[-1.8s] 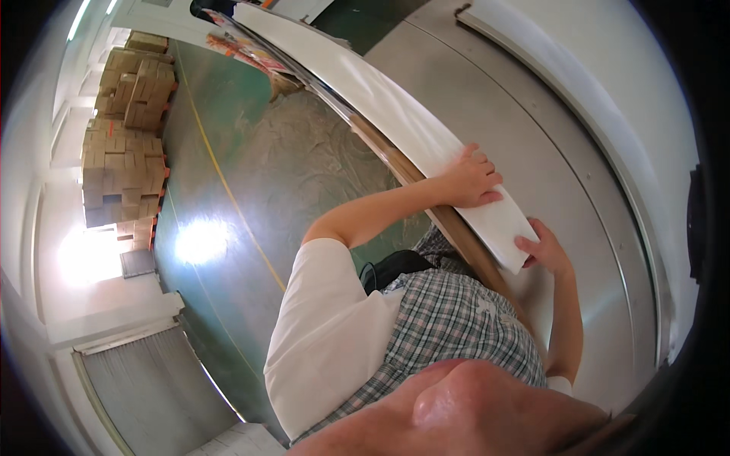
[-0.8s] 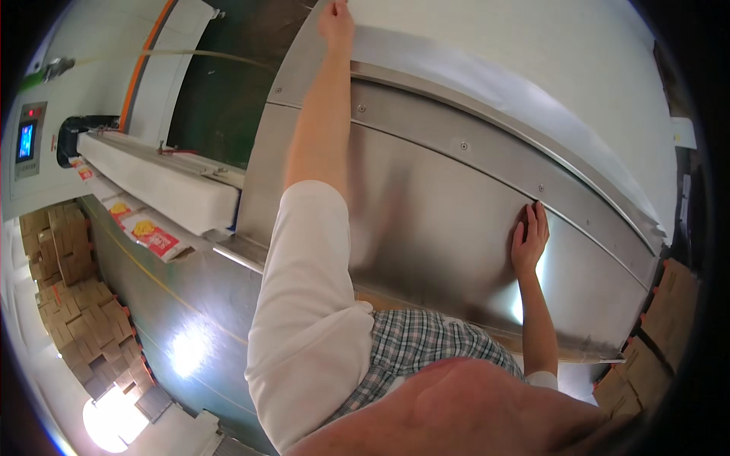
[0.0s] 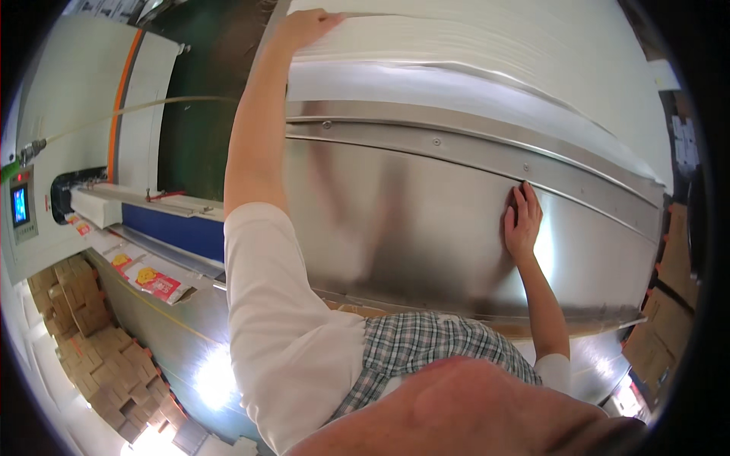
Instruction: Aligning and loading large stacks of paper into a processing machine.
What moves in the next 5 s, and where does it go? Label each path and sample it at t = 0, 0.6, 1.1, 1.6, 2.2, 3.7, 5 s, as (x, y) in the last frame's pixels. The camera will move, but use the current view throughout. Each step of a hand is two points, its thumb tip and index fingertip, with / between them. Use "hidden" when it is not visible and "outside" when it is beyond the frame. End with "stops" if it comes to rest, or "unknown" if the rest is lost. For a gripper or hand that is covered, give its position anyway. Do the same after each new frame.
long white paper stack: (462, 48) (477, 62) (520, 81) (535, 110) (567, 107) (534, 270) (552, 211)
left hand: (342, 18)/(330, 20) (393, 82)/(393, 32) (331, 92)/(327, 43) (274, 103)/(279, 60) (221, 81)/(210, 37) (309, 203)/(315, 187) (499, 169)/(482, 170)
right hand: (515, 208)/(519, 188) (419, 55)/(419, 35) (607, 126)/(611, 107) (647, 181)/(652, 155) (675, 202)/(685, 186) (639, 267)/(637, 248) (586, 236)/(589, 227)

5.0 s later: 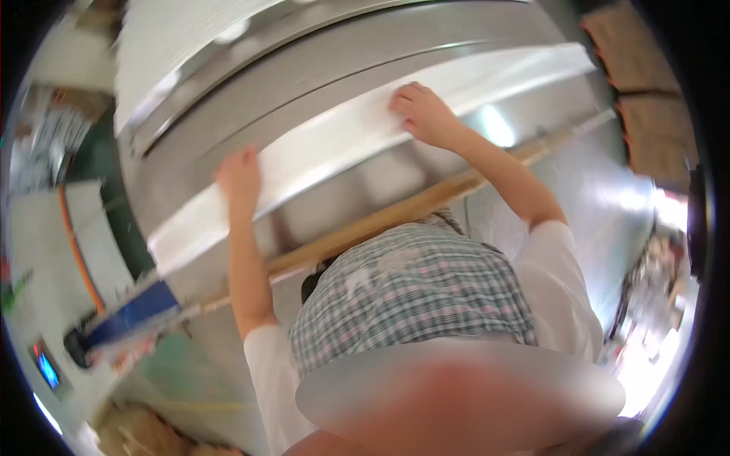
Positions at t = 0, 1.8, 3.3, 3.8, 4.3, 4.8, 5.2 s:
long white paper stack: (363, 128) (389, 128) (73, 294) stops
long white paper stack: hidden hidden hidden hidden hidden (200, 61) (221, 54)
left hand: (250, 151)/(246, 162) (216, 213)/(210, 219) (219, 237)/(214, 230) (119, 143)/(122, 140) (121, 137)/(128, 132) (155, 92)/(156, 94) (192, 112)/(175, 83)
right hand: (411, 119)/(400, 109) (526, 43)/(522, 43) (321, 103)/(327, 101) (329, 114)/(337, 116) (332, 116)/(339, 119) (327, 116)/(333, 118) (249, 87)/(253, 79)

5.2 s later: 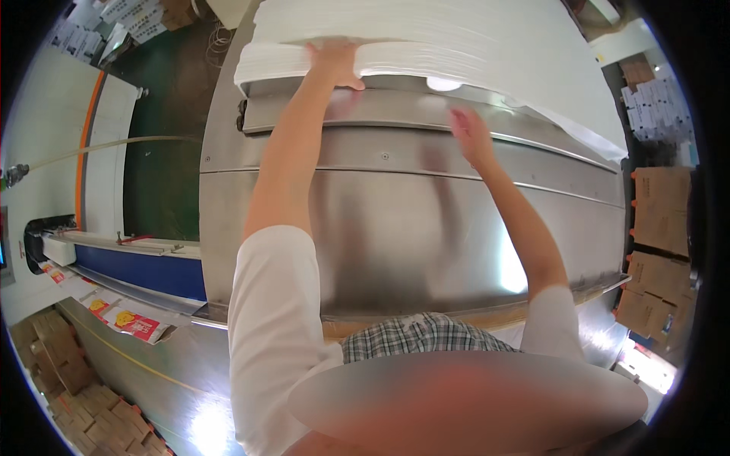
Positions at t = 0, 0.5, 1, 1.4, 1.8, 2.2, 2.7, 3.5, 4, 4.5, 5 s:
long white paper stack: (428, 62) (414, 73) (448, 93) (453, 100) (473, 92) (462, 206) (428, 288) (417, 262) (439, 223) (409, 215) (404, 219)
left hand: (357, 88)/(354, 45) (279, 104)/(274, 60) (188, 136)/(190, 97) (181, 139)/(184, 105) (161, 119)/(154, 89) (147, 210)/(130, 182) (192, 289)/(182, 268) (201, 241)/(208, 225) (464, 271)/(472, 254) (250, 221)/(233, 206) (203, 189)/(195, 181)
right hand: (447, 117)/(450, 111) (451, 70)/(460, 62) (574, 145)/(563, 108) (586, 152)/(589, 121) (614, 146)/(618, 127) (621, 206)/(629, 192) (583, 269)/(588, 254) (600, 245)/(595, 230) (514, 202)/(509, 180) (518, 228)/(516, 219) (476, 230)/(470, 224)

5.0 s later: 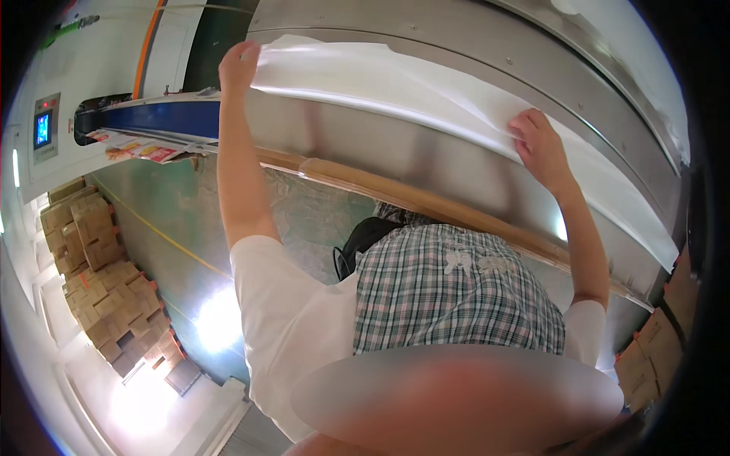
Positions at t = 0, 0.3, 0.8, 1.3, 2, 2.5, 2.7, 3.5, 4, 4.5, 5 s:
long white paper stack: (451, 100) (457, 107) (457, 112) (497, 127) (526, 127) (537, 127) (539, 130) (412, 117) (391, 119) (310, 103) (298, 106)
left hand: (260, 48)/(255, 44) (303, 39)/(299, 41) (261, 84)/(261, 81) (325, 63)/(318, 69) (295, 66)/(286, 62) (330, 68)/(314, 65) (320, 72)/(306, 69) (341, 84)/(327, 84) (240, 78)/(215, 76) (183, 95)/(169, 101) (222, 72)/(221, 72)
right hand: (524, 138)/(519, 127) (517, 139)/(512, 132) (522, 149)/(517, 137) (522, 149)/(522, 137) (645, 186)/(648, 179) (661, 204)/(662, 203) (665, 191)/(662, 191) (635, 177)/(634, 176) (591, 151)/(592, 139) (475, 142)/(473, 109) (464, 149)/(457, 121)

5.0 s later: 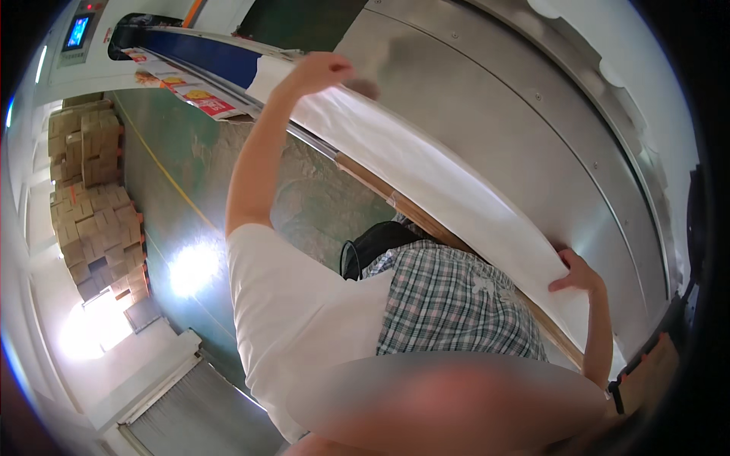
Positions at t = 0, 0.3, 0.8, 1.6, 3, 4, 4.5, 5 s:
long white paper stack: (439, 180) (454, 194) (450, 200) (410, 149) (392, 146) (375, 141) (353, 120) (312, 100)
left hand: (348, 71)/(342, 68) (377, 101)/(361, 101) (302, 83)/(318, 79) (368, 94)/(355, 75) (331, 82)/(321, 71) (263, 43)/(253, 32) (351, 100)/(336, 75) (370, 115)/(362, 89)
right hand: (553, 294)/(555, 256) (569, 312)/(573, 283) (573, 316)/(576, 287) (475, 200)/(465, 163) (530, 275)/(528, 225) (558, 296)/(555, 265) (457, 195)/(461, 167) (456, 197)/(451, 172)

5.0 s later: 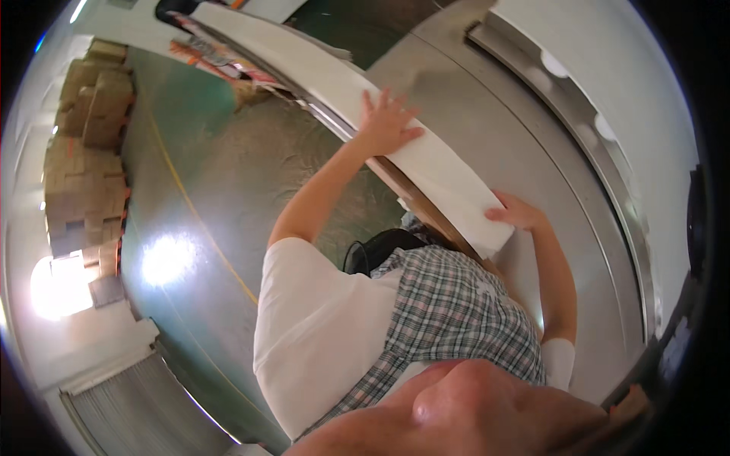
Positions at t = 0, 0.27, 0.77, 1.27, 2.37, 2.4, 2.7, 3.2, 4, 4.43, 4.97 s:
long white paper stack: (365, 105) (333, 83) (315, 76) outside outside outside outside outside hidden hidden hidden
long white paper stack: hidden hidden hidden hidden (586, 103) (588, 104) (591, 109) (597, 123) (622, 185) (637, 185) (589, 250)
left hand: (418, 131)/(414, 107) (412, 121)/(406, 98) (442, 155)/(441, 141) (486, 13)/(482, 12) (537, 44)/(523, 33) (550, 57)/(538, 41) (538, 83)/(553, 59) (506, 65)/(519, 37) (431, 24)/(449, 3) outside (384, 35)/(399, 9)
right hand: (485, 217)/(478, 198) (470, 199)/(470, 189) (492, 177)/(494, 169) (555, 200)/(558, 199) (553, 201)/(556, 200) (553, 200)/(556, 199) (560, 174)/(563, 172) (604, 125)/(611, 125) (649, 303)/(661, 284) (661, 306)/(675, 300) (618, 376)/(633, 368)

